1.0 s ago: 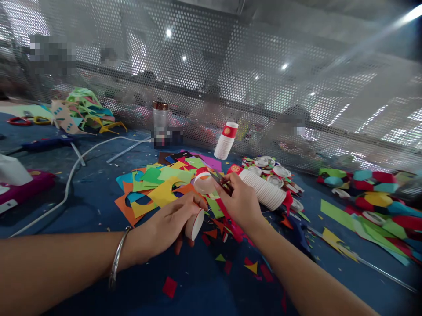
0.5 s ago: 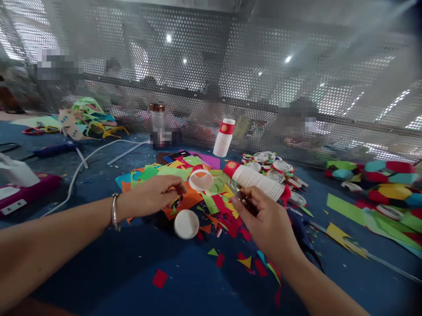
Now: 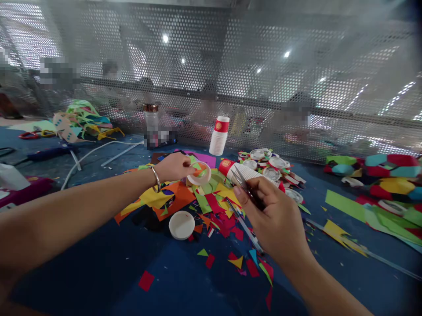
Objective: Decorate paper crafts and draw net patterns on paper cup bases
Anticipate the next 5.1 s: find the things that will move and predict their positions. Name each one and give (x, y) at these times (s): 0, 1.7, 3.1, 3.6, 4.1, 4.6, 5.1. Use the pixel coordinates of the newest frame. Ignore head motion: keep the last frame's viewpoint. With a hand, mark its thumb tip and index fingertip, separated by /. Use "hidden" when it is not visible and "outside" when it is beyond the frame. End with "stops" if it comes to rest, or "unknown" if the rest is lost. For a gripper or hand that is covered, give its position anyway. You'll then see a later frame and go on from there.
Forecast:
white paper cup base: (182, 226) (182, 226) (182, 226) (182, 226) (182, 223) (199, 215) (205, 219)
small metal thread snips: (245, 186) (285, 175) (290, 171) (278, 174) (231, 190) (213, 196) (214, 198)
left hand: (194, 169)/(193, 163) (230, 165)/(231, 157) unknown
right hand: (236, 188)/(238, 194) (273, 174)/(277, 175) (277, 171)/(281, 174) (266, 174)/(272, 177) (221, 191)/(227, 196) (202, 201)/(208, 208) (204, 203)/(207, 207)

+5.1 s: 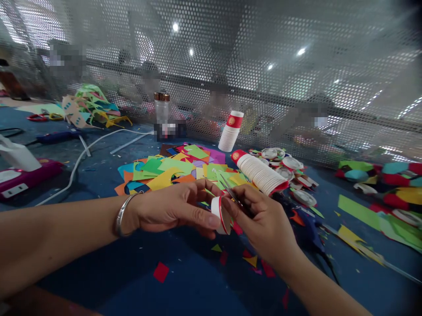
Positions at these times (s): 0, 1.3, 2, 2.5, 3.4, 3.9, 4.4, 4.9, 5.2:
white paper cup base: (221, 215) (211, 190) stops
small metal thread snips: (233, 195) (221, 197) stops
left hand: (224, 225)/(222, 201) (215, 196)/(212, 176) (218, 199)/(211, 182) (218, 200)/(209, 182) (219, 200)/(208, 182) (219, 196)/(209, 176) (219, 196)/(206, 178) (219, 198)/(206, 178) (219, 200)/(205, 180)
right hand: (222, 198)/(224, 203) (218, 201)/(221, 212) (220, 203)/(227, 222) (221, 203)/(229, 223) (224, 201)/(233, 227) (222, 202)/(232, 225) (222, 201)/(233, 227) (221, 203)/(228, 225) (221, 200)/(233, 226)

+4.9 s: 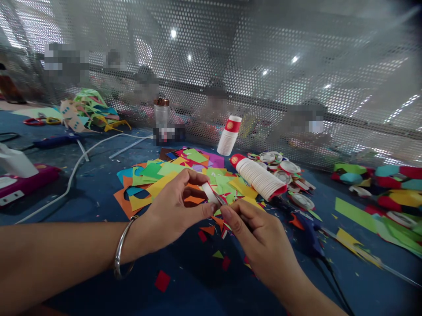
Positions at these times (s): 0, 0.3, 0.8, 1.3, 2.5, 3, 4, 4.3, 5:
white paper cup base: (210, 195) (210, 195) (211, 196) (210, 192) (209, 197) (208, 198) (209, 199) (199, 206) (201, 234)
small metal thread snips: (222, 202) (222, 202) (223, 202) (232, 200) (226, 214) (227, 210) (227, 208) (233, 206) (226, 217)
left hand: (221, 203)/(207, 183) (221, 205)/(206, 185) (220, 207)/(207, 187) (218, 203)/(211, 180) (214, 211)/(217, 186) (212, 213)/(219, 187) (209, 212)/(224, 191) (210, 206)/(211, 207) (217, 236)/(211, 236)
right hand: (222, 208)/(229, 230) (223, 205)/(235, 231) (223, 205)/(234, 230) (229, 197)/(244, 226) (221, 212)/(241, 239) (226, 207)/(246, 232) (226, 206)/(244, 235) (227, 205)/(244, 229) (209, 224)/(218, 231)

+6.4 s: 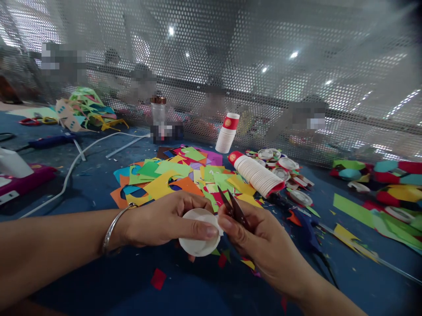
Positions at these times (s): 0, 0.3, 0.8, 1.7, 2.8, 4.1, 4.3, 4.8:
white paper cup base: (200, 233) (200, 206) (204, 210) (205, 217) (210, 216) (204, 192) stops
small metal thread snips: (233, 209) (227, 202) (221, 208) (223, 212) (232, 203) (214, 212) stops
left hand: (224, 233)/(210, 235) (215, 203)/(207, 208) (217, 209)/(208, 215) (218, 214)/(210, 220) (222, 236)/(220, 216) (208, 212)/(213, 180) (208, 214)/(213, 181) (206, 208)/(212, 179)
right hand: (213, 218)/(219, 227) (219, 207)/(224, 220) (217, 211)/(220, 223) (218, 215)/(233, 235) (218, 204)/(221, 214) (213, 211)/(216, 224) (213, 211)/(219, 229) (215, 210)/(220, 228)

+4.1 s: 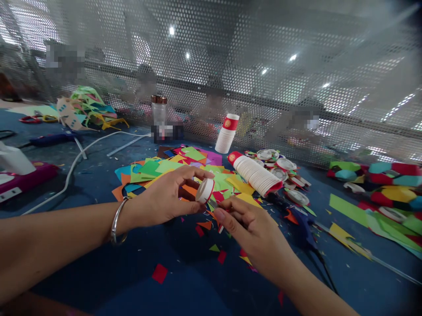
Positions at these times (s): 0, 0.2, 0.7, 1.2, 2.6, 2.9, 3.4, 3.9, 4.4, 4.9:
white paper cup base: (205, 190) (205, 191) (204, 189) (206, 193) (201, 203) (203, 225) (202, 227) (205, 215) (207, 212) (208, 216)
small metal thread snips: (214, 210) (215, 210) (215, 211) (223, 205) (226, 203) (230, 208) (229, 209) (232, 206) (222, 205) (222, 209)
left hand: (209, 209)/(213, 179) (209, 211)/(213, 180) (207, 206)/(212, 178) (202, 210)/(217, 185) (204, 201)/(205, 207) (205, 225)/(205, 227) (213, 224)/(204, 233) (215, 214)/(209, 222) (217, 212)/(207, 222) (217, 216)/(205, 225)
right hand: (214, 209)/(215, 221) (214, 209)/(219, 226) (215, 208)/(220, 225) (219, 202)/(231, 226) (221, 202)/(226, 219) (212, 213)/(222, 219) (212, 214)/(221, 227) (217, 208)/(224, 219) (216, 214)/(223, 221) (216, 215)/(230, 231)

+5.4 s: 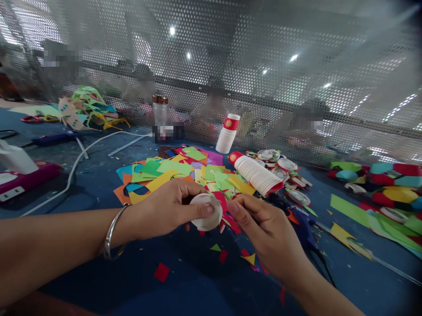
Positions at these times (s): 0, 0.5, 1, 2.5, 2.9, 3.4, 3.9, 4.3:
white paper cup base: (206, 212) (207, 210) (207, 209) (205, 216) (203, 240) (203, 235) stops
small metal thread snips: (231, 199) (227, 199) (222, 201) (219, 205) (240, 195) (244, 206) (242, 200) (244, 200)
left hand: (219, 212)/(214, 219) (218, 210)/(215, 204) (215, 211)/(214, 198) (214, 219)/(207, 217) (206, 233)/(214, 226) outside unknown
right hand: (226, 201)/(237, 225) (224, 199)/(233, 221) (220, 201)/(226, 222) (219, 210)/(238, 231) (231, 197)/(241, 212) (227, 200)/(242, 214) (229, 198)/(244, 213) (230, 198)/(244, 212)

